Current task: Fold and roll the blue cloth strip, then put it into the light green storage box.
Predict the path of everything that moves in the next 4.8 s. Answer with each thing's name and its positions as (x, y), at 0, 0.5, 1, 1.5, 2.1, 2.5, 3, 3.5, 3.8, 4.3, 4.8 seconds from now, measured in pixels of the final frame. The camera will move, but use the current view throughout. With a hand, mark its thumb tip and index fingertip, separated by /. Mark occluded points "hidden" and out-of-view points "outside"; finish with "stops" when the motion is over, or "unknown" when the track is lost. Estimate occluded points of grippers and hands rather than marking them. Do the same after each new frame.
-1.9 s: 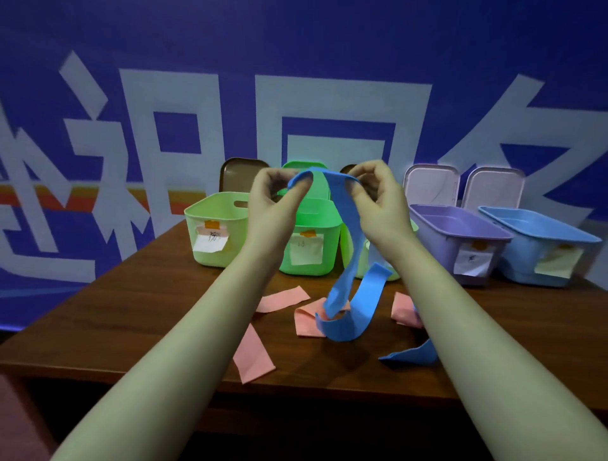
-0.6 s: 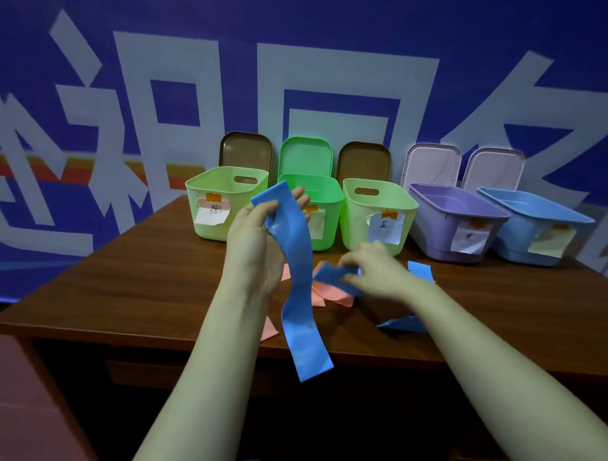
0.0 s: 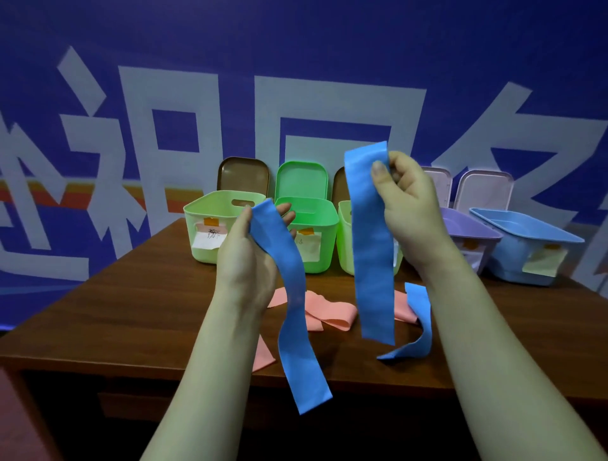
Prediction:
blue cloth strip: (295, 304) (301, 303) (306, 304) (307, 304) (299, 298) (308, 319) (337, 308) (316, 256) (315, 274) (310, 280) (321, 287)
blue cloth strip: (372, 242) (301, 299) (306, 303) (307, 301) (299, 297) (309, 320) (340, 311) (320, 259) (319, 276) hidden hidden
blue cloth strip: (424, 328) (424, 328) (424, 328) (424, 328) (424, 328) (424, 328) (410, 349) (442, 285) (414, 319) (351, 319) (353, 334)
left hand: (248, 209)/(281, 203) (273, 200)/(310, 204) (269, 201)/(308, 202) (268, 204)/(320, 203) (275, 195)/(290, 190) (305, 204)/(321, 203) (320, 173)/(339, 169) (313, 128)/(330, 135) (320, 129)/(336, 140) (319, 134)/(345, 157) (330, 135)/(363, 156)
right hand: (375, 164)/(363, 169) (297, 227)/(286, 215) (296, 221)/(301, 210) (302, 219)/(308, 212) (300, 287)/(305, 259) (361, 337)/(345, 313) (399, 340)/(402, 341) (423, 202)/(420, 191) (409, 173)/(412, 162) (351, 197)/(348, 185) (345, 168)/(356, 155)

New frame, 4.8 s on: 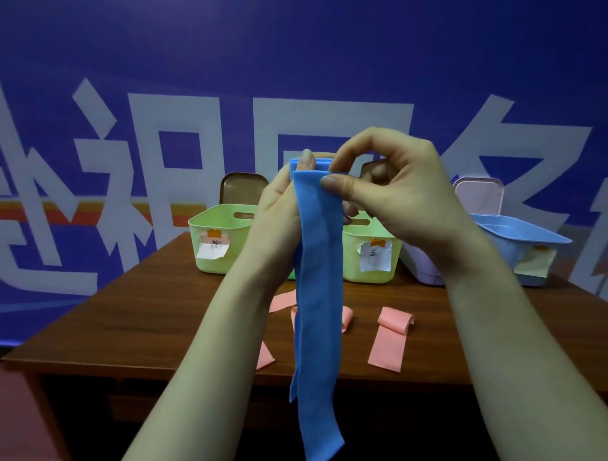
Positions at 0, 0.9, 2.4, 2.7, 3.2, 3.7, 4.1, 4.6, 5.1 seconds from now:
blue cloth strip: (309, 283) (323, 287) (331, 267) (330, 268) (331, 257) (332, 257) (330, 249) (329, 259) (330, 285)
blue cloth strip: (320, 306) (324, 287) hidden hidden hidden hidden hidden hidden hidden
left hand: (312, 153)/(341, 169) (295, 153)/(351, 187) (329, 168)/(335, 181) (322, 191)/(321, 187) (321, 193)/(339, 198) (334, 191)/(342, 182) (329, 188)/(340, 181) (316, 181)/(318, 170) (321, 188)/(320, 167)
right hand: (324, 180)/(333, 169) (328, 180)/(336, 174) (333, 157)/(330, 147) (335, 156)/(334, 146) (338, 148)/(335, 142) (341, 143)/(340, 137) (343, 140)/(346, 132) (338, 189)/(326, 174) (345, 196)/(340, 161)

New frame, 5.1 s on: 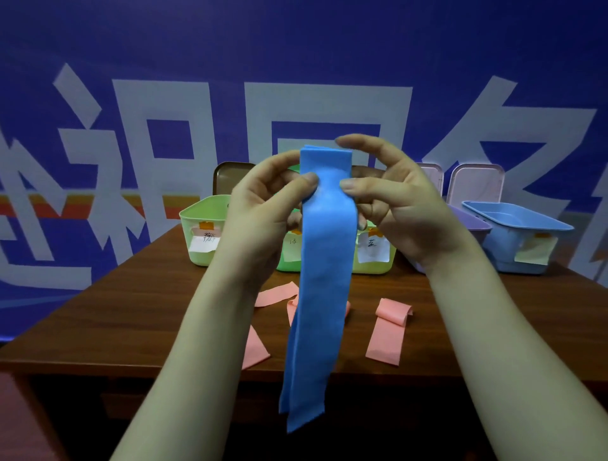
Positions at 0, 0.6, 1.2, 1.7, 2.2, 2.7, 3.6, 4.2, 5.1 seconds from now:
blue cloth strip: (324, 280) (339, 285) (326, 284) (333, 287) (324, 278) (309, 285) (306, 269) (314, 272) (313, 248)
left hand: (313, 176)/(312, 153) (306, 166)/(322, 174) (313, 189)/(323, 182) (310, 194)/(322, 172) (312, 198)/(317, 184) (312, 206)/(292, 167) (305, 202)/(302, 184) (301, 207)/(296, 182) (310, 200)/(309, 199)
right hand: (340, 184)/(334, 146) (346, 192)/(339, 179) (332, 192)/(331, 182) (334, 198)/(324, 178) (329, 214)/(320, 189) (331, 198)/(325, 172) (316, 218)/(317, 196) (317, 225)/(325, 178) (321, 226)/(325, 193)

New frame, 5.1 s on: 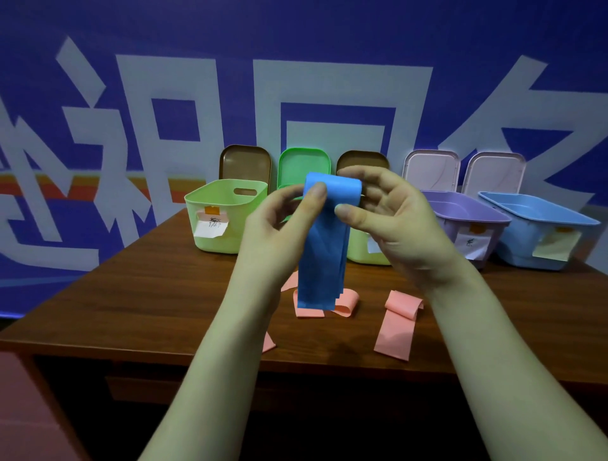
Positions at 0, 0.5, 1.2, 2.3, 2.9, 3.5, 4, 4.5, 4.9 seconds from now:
blue cloth strip: (325, 238) (335, 235) (331, 235) (325, 225) (323, 218) (323, 214) (336, 214) (374, 181) (365, 178)
left hand: (323, 184)/(322, 184) (330, 204)/(317, 173) (320, 228)/(312, 173) (316, 222)/(305, 178) (318, 199)/(305, 187) (327, 225)/(307, 188) (334, 229)/(319, 184) (369, 179)/(360, 163) (361, 176)/(359, 165)
right hand: (334, 214)/(339, 177) (339, 217)/(337, 175) (343, 202)/(332, 175) (337, 201)/(323, 190) (335, 240)/(330, 189) (348, 208)/(330, 190) (358, 220)/(347, 193) (385, 184)/(381, 164) (372, 182)/(371, 168)

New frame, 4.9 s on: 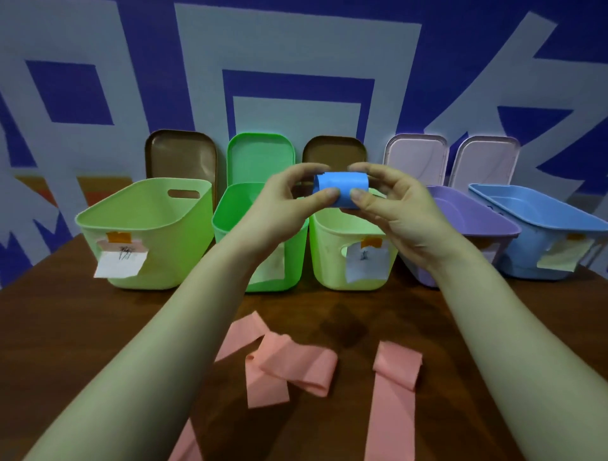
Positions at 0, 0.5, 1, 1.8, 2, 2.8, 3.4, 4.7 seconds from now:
blue cloth strip: (342, 187) (328, 28) (331, 20) (350, 201) (342, 216) (336, 231) stops
left hand: (336, 187)/(332, 168) (318, 24)/(316, 24) (319, 12)/(318, 31) (343, 197)/(340, 206) (334, 213)/(330, 221) (332, 228)/(327, 236) (322, 219)/(324, 231) (293, 128)/(295, 139)
right hand: (351, 194)/(349, 171) (337, 37)/(337, 24) (343, 17)/(347, 26) (359, 197)/(353, 199) (351, 215)/(343, 211) (343, 234)/(335, 233) (344, 231)/(337, 231) (334, 103)/(333, 110)

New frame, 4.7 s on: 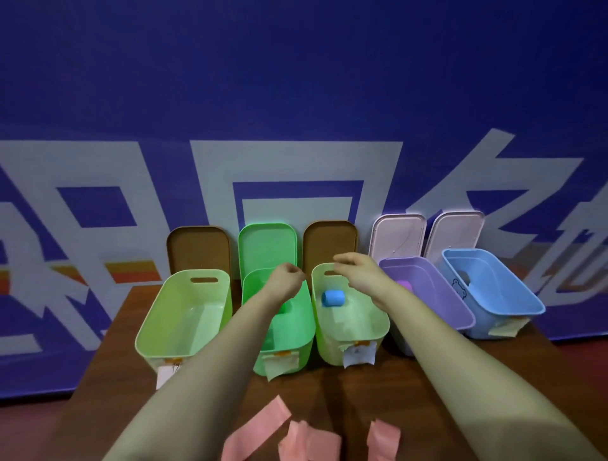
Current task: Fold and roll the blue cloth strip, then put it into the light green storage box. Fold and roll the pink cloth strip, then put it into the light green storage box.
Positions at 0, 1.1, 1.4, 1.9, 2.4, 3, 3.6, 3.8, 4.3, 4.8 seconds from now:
pink cloth strip: (309, 444) (309, 444) (301, 422) (302, 362) (312, 347) (313, 407) (307, 412) (303, 411) (291, 413) (285, 410)
pink cloth strip: (383, 443) (383, 443) (383, 443) (383, 443) (383, 443) (383, 443) outside outside outside outside
left hand: (302, 274)/(302, 274) (317, 428)/(313, 407) (309, 433)/(308, 420) (302, 424)/(304, 393) (286, 438)/(299, 420) outside outside outside outside outside
right hand: (334, 264)/(333, 255) (328, 428)/(323, 397) (322, 458)/(325, 434) (320, 440)/(320, 430) outside (385, 437)/(381, 433) (381, 422)/(384, 426) (374, 431)/(376, 429) outside outside

